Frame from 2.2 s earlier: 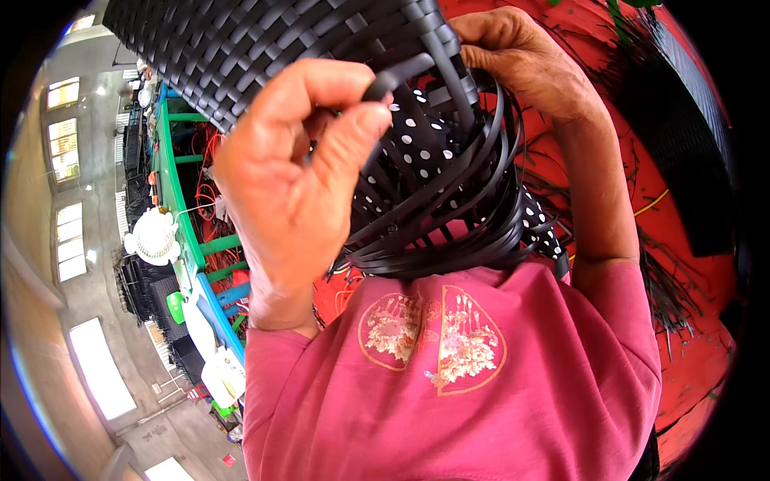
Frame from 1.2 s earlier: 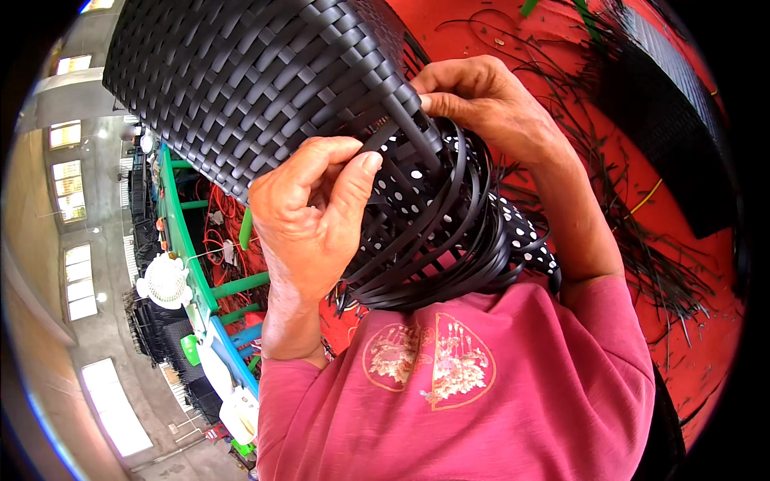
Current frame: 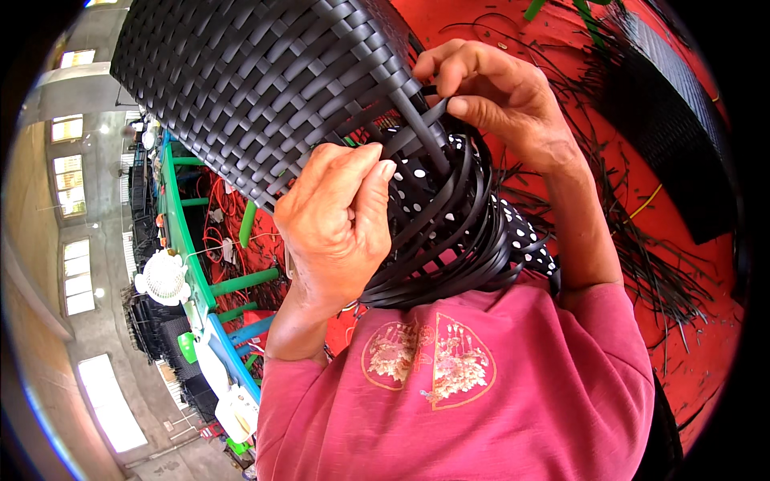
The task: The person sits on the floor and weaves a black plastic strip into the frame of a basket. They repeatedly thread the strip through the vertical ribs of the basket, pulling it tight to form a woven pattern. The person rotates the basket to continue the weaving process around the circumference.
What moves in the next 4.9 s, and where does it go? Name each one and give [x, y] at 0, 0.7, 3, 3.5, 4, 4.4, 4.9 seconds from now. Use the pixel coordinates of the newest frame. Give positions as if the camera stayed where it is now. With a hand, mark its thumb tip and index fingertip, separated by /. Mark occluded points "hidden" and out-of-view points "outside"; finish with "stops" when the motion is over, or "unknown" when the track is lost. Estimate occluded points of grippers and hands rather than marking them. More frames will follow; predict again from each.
black woven basket: [307, 114] [309, 104] [311, 137] stops
black plastic weaving strip: [415, 127] [440, 87] [555, 26] [459, 55] [43, 191] [410, 107] [437, 139]
left hand: [384, 160]/[379, 148] [397, 125]/[395, 99] [535, 67]/[521, 108] unknown
right hand: [445, 101]/[442, 93] [449, 67]/[434, 65] unknown

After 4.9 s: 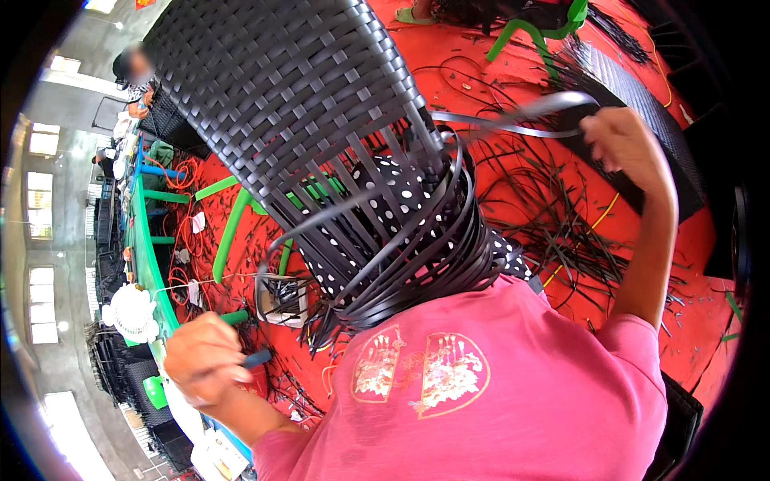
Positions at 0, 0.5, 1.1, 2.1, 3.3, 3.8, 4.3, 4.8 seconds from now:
black woven basket: [331, 138] [331, 138] [331, 138] [325, 152] [315, 164] [323, 160] [297, 170] [289, 167]
black plastic weaving strip: [445, 144] [334, 169] [454, 132] [370, 180] [332, 203] [331, 201] [307, 218] [298, 221]
left hand: [257, 384]/[238, 359] [500, 311]/[501, 288] [387, 183]/[378, 165] [355, 237]/[344, 225] [333, 229]/[323, 228] [309, 228]/[304, 208] [305, 241]/[300, 241] [306, 232]/[270, 235]
right hand: [587, 112]/[592, 143] [422, 255]/[420, 244] [479, 140]/[488, 144] [391, 207]/[371, 191] [365, 188]/[345, 177] [361, 204]/[347, 199] [326, 207]/[302, 203] [320, 222]/[307, 215]

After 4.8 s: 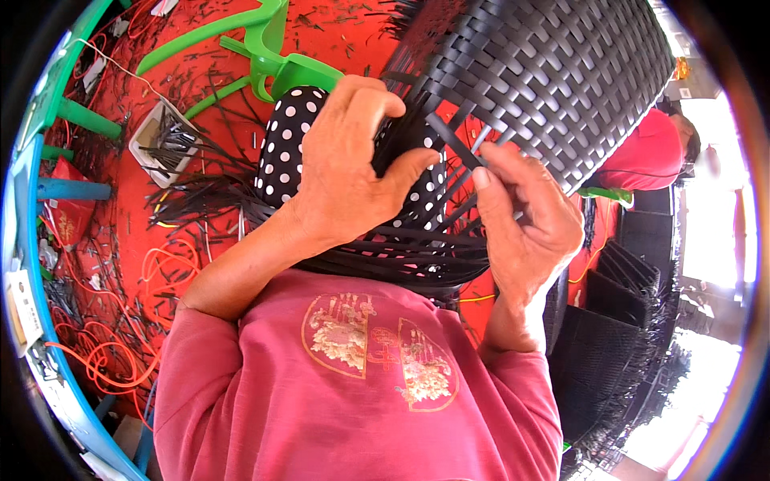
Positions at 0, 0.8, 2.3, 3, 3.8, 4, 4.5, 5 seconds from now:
black woven basket: [505, 108] [488, 103] [439, 87] [439, 83] [477, 129] [484, 149] [490, 162] [513, 146]
black plastic weaving strip: [455, 142] [455, 151] [479, 111] [429, 112] [446, 170] [435, 168] [489, 208] [502, 171]
left hand: [420, 146]/[402, 108] [404, 135]/[397, 128] [398, 124]/[407, 110] [412, 133]/[433, 107] [173, 30]/[161, 23] [320, 85]/[330, 73] [356, 159]/[354, 148] [222, 43]/[219, 47]
right hand: [481, 173]/[486, 158] [479, 178]/[484, 163] [526, 104]/[529, 79] [456, 126]/[435, 106] [528, 216]/[538, 199] [549, 231]/[557, 220] [535, 269]/[539, 259] [645, 231]/[648, 222]

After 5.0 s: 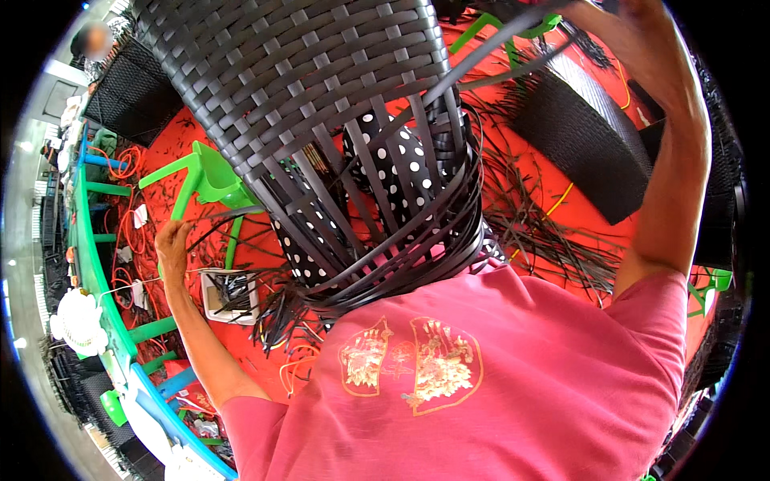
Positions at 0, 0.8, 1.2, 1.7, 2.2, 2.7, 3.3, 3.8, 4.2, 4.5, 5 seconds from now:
black woven basket: [337, 126] [326, 145] [353, 132] [316, 78] [322, 67] [342, 121] [360, 97] [372, 69] [389, 59] [404, 59] [393, 72]
black plastic weaving strip: [403, 120] [393, 123] [402, 125] [397, 127] [391, 123] [366, 144] [393, 125] [437, 99] [440, 100] [427, 105] [400, 119]
left hand: [185, 226]/[186, 229] [271, 205]/[257, 186] [291, 212]/[276, 198] [294, 214]/[275, 208] [267, 202]/[274, 195] [218, 194]/[224, 190] [266, 177]/[251, 159] [439, 121]/[424, 96] [426, 109]/[420, 94] [423, 116]/[406, 109] [396, 123]/[384, 130]
right hand: [559, 11]/outside [482, 101]/[479, 90] [476, 105]/[471, 93] [473, 103]/[475, 90] [469, 97]/[470, 81] [473, 114]/[461, 96] [457, 99]/[427, 94] [450, 87]/[432, 94] [455, 85]/[427, 81] [447, 91]/[420, 82] [414, 103]/[394, 86]

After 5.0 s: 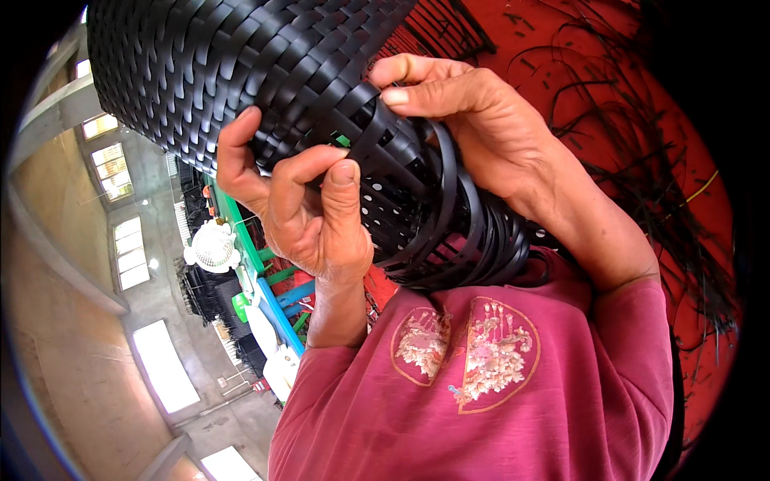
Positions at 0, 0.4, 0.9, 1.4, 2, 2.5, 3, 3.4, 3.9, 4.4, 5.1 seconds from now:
black woven basket: [301, 108] [306, 113] [308, 130] [331, 161] [340, 155] [324, 146] [346, 125] [343, 92] [352, 78] [345, 120] [338, 102]
black plastic weaving strip: [371, 132] [369, 141] [382, 127] [412, 119] [395, 134] [375, 116] [327, 155] [367, 135] [393, 121] [362, 149] [359, 145]
left hand: [349, 152]/[342, 159] [353, 158]/[342, 160] [363, 155]/[338, 131] [370, 164]/[341, 151] [362, 160]/[334, 157] [348, 144]/[320, 144] [267, 208]/[253, 205] [308, 170]/[309, 159] [311, 160]/[298, 152] [290, 187]/[298, 182] [297, 157]/[304, 160]
right hand: [395, 98]/[370, 78] [379, 93]/[355, 103] [385, 68]/[372, 90] [402, 50]/[381, 86] [428, 122]/[411, 57] [403, 105]/[399, 39] [438, 57]/[410, 66] outside outside outside/[461, 14] [483, 11]/[448, 9]

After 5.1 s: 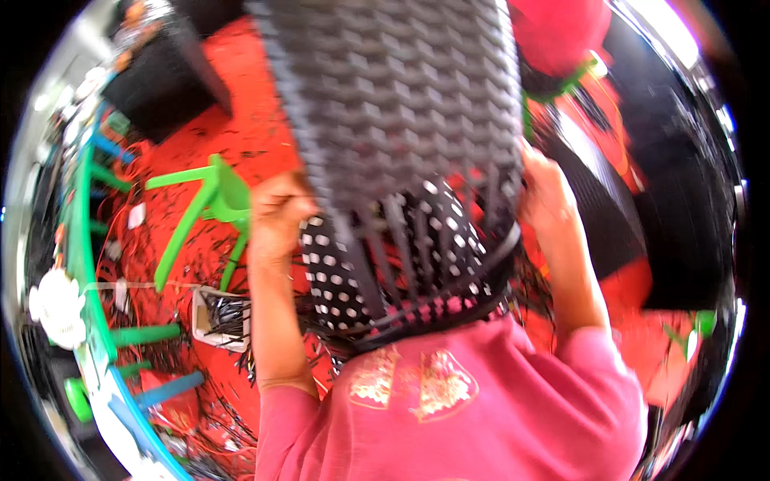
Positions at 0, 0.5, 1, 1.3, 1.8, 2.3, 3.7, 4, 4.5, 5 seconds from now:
black woven basket: [403, 162] [411, 185] [425, 189] [426, 190] [424, 189] [425, 192] [417, 195] [414, 185] [418, 194] [410, 196]
black plastic weaving strip: [403, 204] [424, 204] [395, 220] [423, 208] [392, 228] [388, 227] [417, 201] [414, 189] [387, 192] [378, 196]
left hand: [316, 198]/[308, 207] [318, 197]/[306, 204] [351, 233]/[337, 233] [360, 248]/[333, 244] [370, 275]/[333, 263] [353, 265]/[343, 251] [300, 219]/[304, 226] [291, 210]/[305, 204] [309, 207]/[329, 211] [306, 207]/[321, 201]
right hand: [527, 149]/[496, 138] [531, 148]/[509, 152] [540, 158]/[516, 154] [534, 160]/[510, 155] [539, 153]/[512, 149] [538, 154]/[516, 149] [520, 177]/[501, 161] [503, 160]/[498, 159] [453, 167]/[493, 72] [449, 129]/[450, 84]

